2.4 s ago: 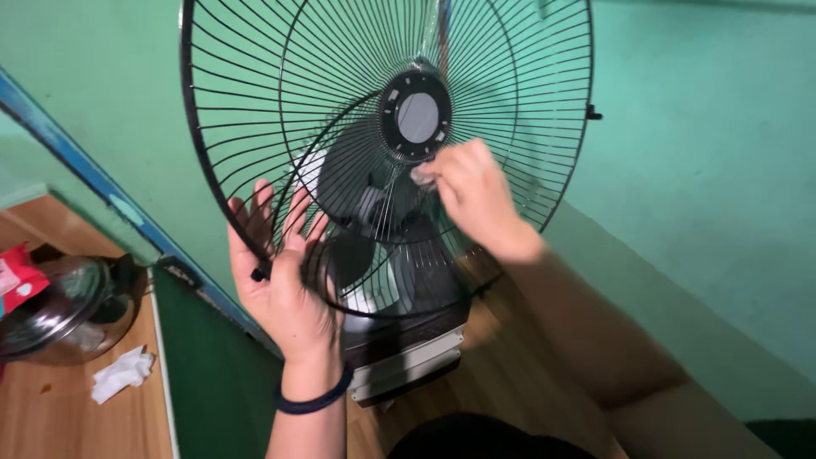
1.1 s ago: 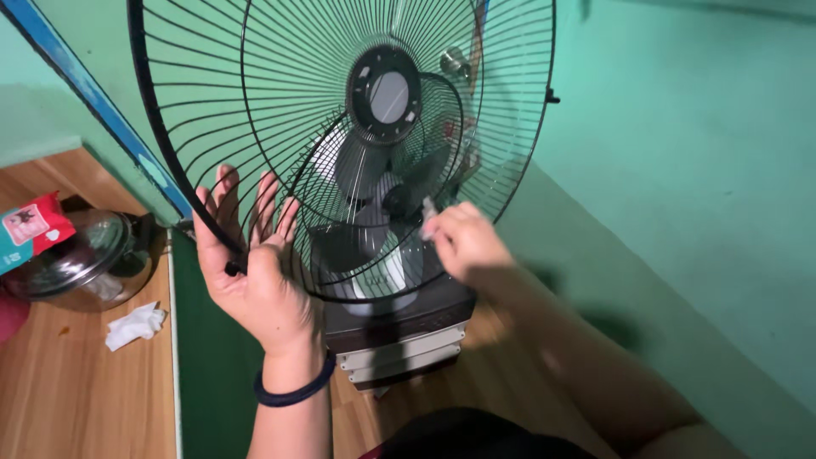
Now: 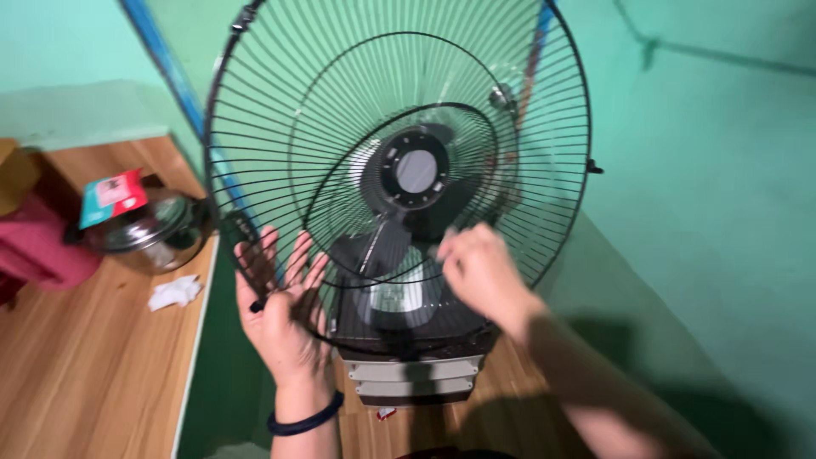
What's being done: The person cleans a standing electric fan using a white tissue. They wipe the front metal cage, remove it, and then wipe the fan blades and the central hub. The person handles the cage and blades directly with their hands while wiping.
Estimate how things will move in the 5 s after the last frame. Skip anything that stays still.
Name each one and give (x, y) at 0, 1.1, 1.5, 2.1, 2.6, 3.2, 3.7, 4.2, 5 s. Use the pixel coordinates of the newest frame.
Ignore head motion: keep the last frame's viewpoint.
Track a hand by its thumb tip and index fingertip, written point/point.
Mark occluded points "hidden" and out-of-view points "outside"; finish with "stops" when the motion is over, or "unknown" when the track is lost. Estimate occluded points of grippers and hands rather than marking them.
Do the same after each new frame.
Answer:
black wire front fan cage: (405, 166) (577, 201) (667, 282) (490, 307) (429, 306) (443, 287) (447, 277) (441, 274) (448, 271)
crumpled dirty white tissue: (446, 240) (608, 173) (707, 206) (521, 206) (447, 231) (469, 288) (425, 244) (410, 250) (483, 282)
left hand: (295, 293)/(246, 236) (570, 297)/(564, 244) (597, 252)/(590, 203) (486, 232)/(459, 257) (390, 247)/(386, 277) (406, 241)/(406, 254) (412, 250)/(424, 256) (409, 259)/(422, 259) (410, 257)/(424, 247)
right hand: (456, 255)/(450, 254) (597, 183)/(594, 165) (717, 204)/(690, 193) (528, 203)/(524, 211) (459, 221)/(455, 204) (475, 291)/(476, 284) (438, 253)/(437, 246) (424, 271)/(419, 260) (479, 284)/(477, 283)

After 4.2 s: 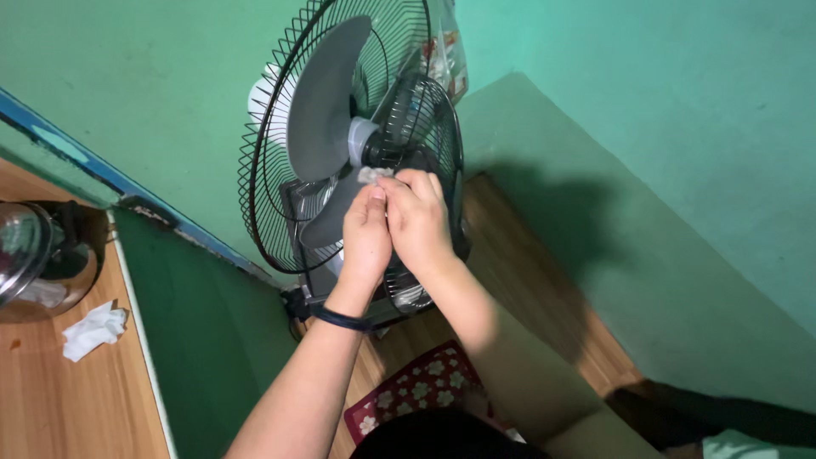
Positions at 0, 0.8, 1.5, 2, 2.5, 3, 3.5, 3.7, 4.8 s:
black wire front fan cage: (418, 191) (426, 185) (445, 169) (441, 173) (436, 173) (435, 172) (436, 173) (431, 165) (430, 167)
crumpled dirty white tissue: (374, 175) (461, 181) (445, 165) (457, 178) (452, 176) (449, 174) (406, 168) (430, 168) (455, 180)
left hand: (374, 186)/(389, 179) (375, 182)/(386, 163) (399, 177)/(405, 162) (389, 176)/(397, 162) (382, 177)/(388, 163) (380, 174)/(388, 161) (378, 163)/(386, 150) (374, 167)/(383, 155) (371, 167)/(385, 167)
right hand: (398, 196)/(389, 184) (458, 185)/(455, 183) (450, 171)/(446, 164) (460, 181)/(456, 176) (452, 187)/(450, 179) (450, 184)/(448, 180) (413, 182)/(420, 179) (429, 175)/(433, 174) (456, 183)/(456, 179)

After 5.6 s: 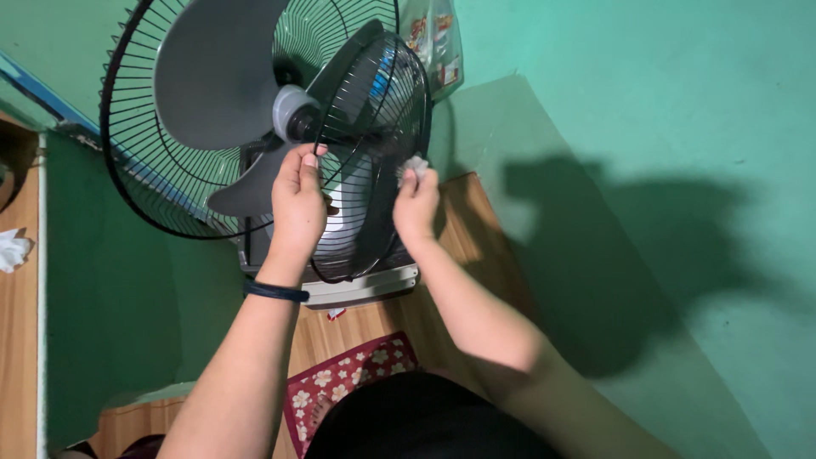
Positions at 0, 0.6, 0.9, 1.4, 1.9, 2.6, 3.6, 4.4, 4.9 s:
black wire front fan cage: (372, 159) (373, 165) (373, 166) (366, 166) (370, 173) (361, 171) (359, 173) (362, 176) (359, 182)
crumpled dirty white tissue: (414, 166) (360, 142) (415, 180) (300, 142) (329, 107) (382, 147) (373, 173) (405, 147) (411, 171)
left hand: (311, 156)/(327, 153) (306, 153)/(318, 164) (307, 159)/(319, 168) (301, 168)/(314, 174) (303, 172)/(315, 177) (295, 128)/(302, 144) (296, 131)/(301, 142) (292, 134)/(299, 142) (288, 135)/(298, 171)
right hand: (408, 169)/(411, 172) (364, 153)/(367, 147) (416, 177)/(412, 178) (321, 146)/(314, 137) (327, 123)/(332, 106) (386, 160)/(387, 158) (374, 187)/(377, 182) (400, 152)/(397, 148) (416, 164)/(412, 162)

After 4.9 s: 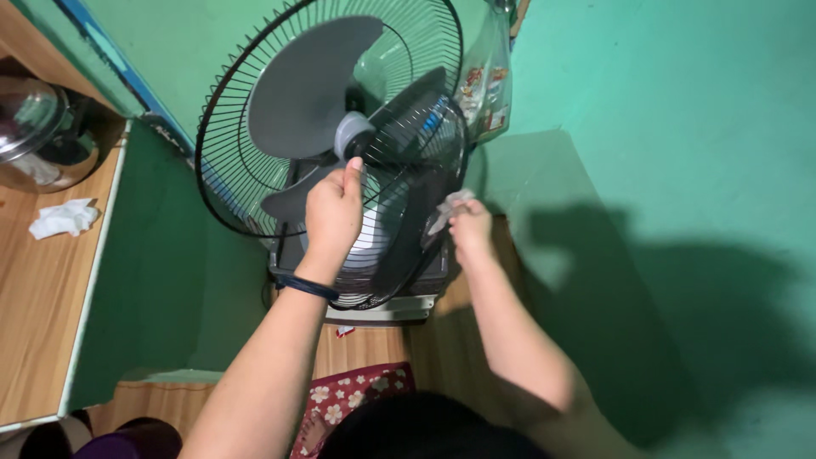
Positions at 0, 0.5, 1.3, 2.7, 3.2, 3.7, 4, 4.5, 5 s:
black wire front fan cage: (402, 210) (370, 259) (39, 305) outside outside stops
crumpled dirty white tissue: (450, 209) (447, 169) outside (19, 290) (133, 218) (345, 101) (356, 61) (292, 93) (258, 117)
gray three-blade fan propeller: (356, 136) (356, 136) (356, 136) (356, 136) (356, 136) (356, 136) (362, 161) (345, 149) (346, 142)
left hand: (358, 159)/(357, 191) (317, 205)/(293, 244) outside outside (92, 232)/(97, 216) (227, 183)/(190, 107) (234, 162)/(218, 92) (229, 154)/(236, 94) (234, 147)/(238, 109)
right hand: (456, 204)/(453, 201) (454, 154)/(453, 144) outside (34, 287)/(13, 273) (166, 216)/(156, 197) (360, 104)/(368, 89) (368, 55)/(375, 32) (306, 102)/(308, 95) (275, 122)/(269, 120)

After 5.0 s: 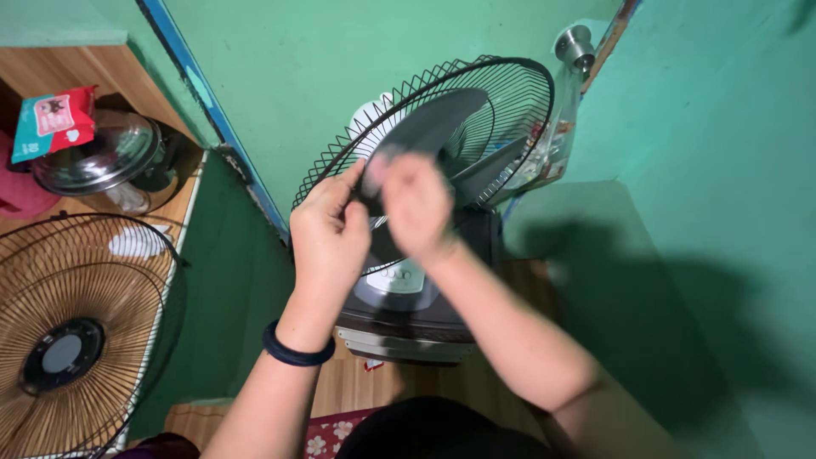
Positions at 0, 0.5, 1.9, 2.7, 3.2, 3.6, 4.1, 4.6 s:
crumpled dirty white tissue: (376, 172) (422, 116) (421, 157) (362, 191) (389, 141) (420, 142) (447, 142) (424, 189)
gray three-blade fan propeller: (421, 182) (431, 196) (420, 199) (425, 191) (433, 204) stops
left hand: (351, 198)/(360, 164) (348, 201)/(354, 172) (344, 198)/(353, 167) (344, 207)/(361, 155) (338, 208)/(353, 173) stops
right hand: (390, 177)/(387, 175) (439, 113)/(434, 101) (433, 157)/(430, 152) (383, 187)/(377, 177) (376, 174)/(359, 158) (371, 184)/(359, 161) (453, 137)/(447, 131) (432, 180)/(437, 173)

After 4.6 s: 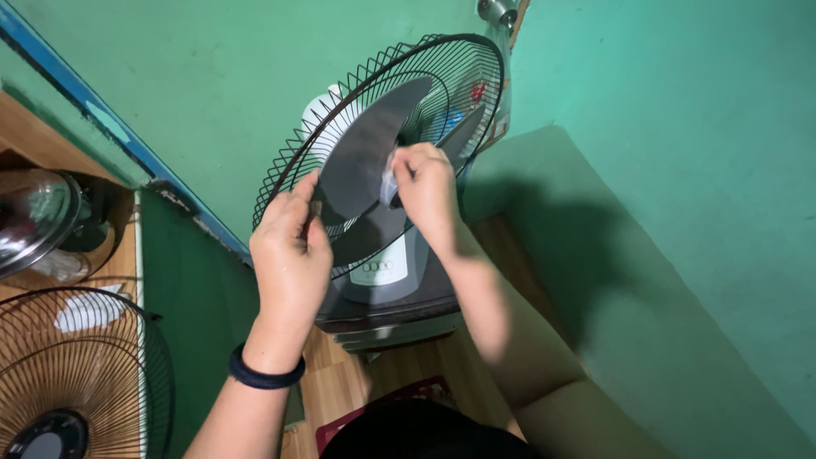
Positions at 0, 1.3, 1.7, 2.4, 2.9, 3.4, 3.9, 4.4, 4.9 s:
crumpled dirty white tissue: (390, 172) (367, 206) (427, 141) (383, 180) (381, 133) (408, 77) (391, 83) (337, 163) (390, 84)
left hand: (309, 220)/(316, 174) (307, 200)/(307, 176) (307, 236)/(293, 203) (370, 191)/(375, 176) (366, 192)/(367, 180) (362, 194)/(363, 197) (362, 191)/(364, 188) (369, 192)/(370, 181) (366, 185)/(368, 183)
right hand: (396, 161)/(399, 152) (370, 212)/(373, 209) (438, 141)/(441, 134) (388, 186)/(386, 178) (396, 134)/(393, 128) (417, 83)/(418, 65) (392, 96)/(388, 83) (363, 164)/(345, 147) (406, 88)/(389, 69)

